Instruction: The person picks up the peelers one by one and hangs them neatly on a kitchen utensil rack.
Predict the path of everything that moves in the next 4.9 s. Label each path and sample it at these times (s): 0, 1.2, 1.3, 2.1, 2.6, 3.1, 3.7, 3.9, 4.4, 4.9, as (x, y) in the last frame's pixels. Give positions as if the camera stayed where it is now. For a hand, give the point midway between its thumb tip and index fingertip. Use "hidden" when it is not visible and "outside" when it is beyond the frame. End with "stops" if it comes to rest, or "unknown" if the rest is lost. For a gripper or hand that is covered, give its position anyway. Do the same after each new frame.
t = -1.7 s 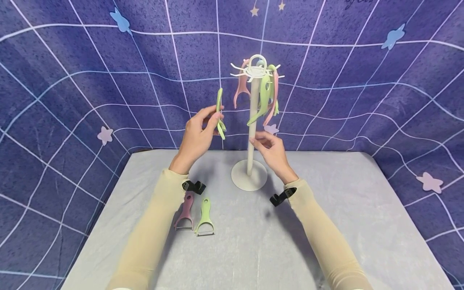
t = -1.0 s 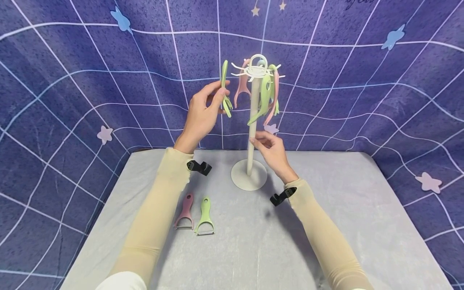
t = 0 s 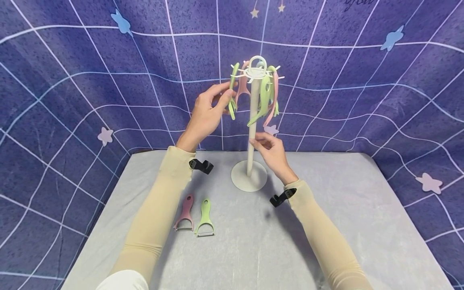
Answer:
left hand: (228, 88) (221, 102) (220, 107) (215, 165) (214, 189) (203, 208) (201, 219) stops

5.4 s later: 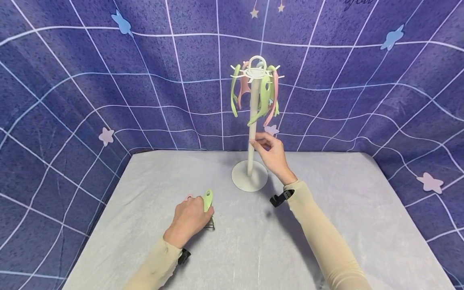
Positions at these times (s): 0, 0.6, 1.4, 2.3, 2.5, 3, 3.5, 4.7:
green peeler: (208, 207) (206, 196) (209, 170) (214, 136) (216, 130) (220, 110) (225, 97) (235, 96)
left hand: (201, 211) (199, 200) (204, 174) (211, 139) (213, 133) (217, 113) (223, 101) (231, 102)

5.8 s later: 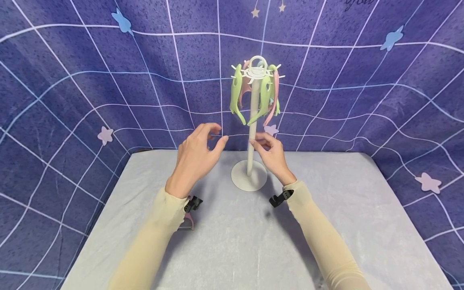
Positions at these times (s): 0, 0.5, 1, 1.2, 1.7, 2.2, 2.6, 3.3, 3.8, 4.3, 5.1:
pink peeler: (188, 217) (188, 217) (188, 217) (188, 217) (188, 217) (187, 209) (188, 209) (189, 207) (192, 201) (199, 189) (214, 157)
left hand: (219, 133) (210, 159) (202, 176) (198, 182) (184, 193) (183, 209) (182, 212) (182, 209) (184, 203) (193, 193) (210, 163)

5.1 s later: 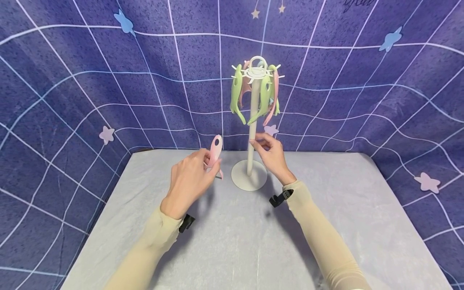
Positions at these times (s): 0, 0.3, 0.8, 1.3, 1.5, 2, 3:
pink peeler: (215, 156) (220, 148) (232, 129) (243, 110) (245, 104) stops
left hand: (210, 162) (215, 154) (228, 135) (238, 120) (240, 115) (243, 109) (235, 117)

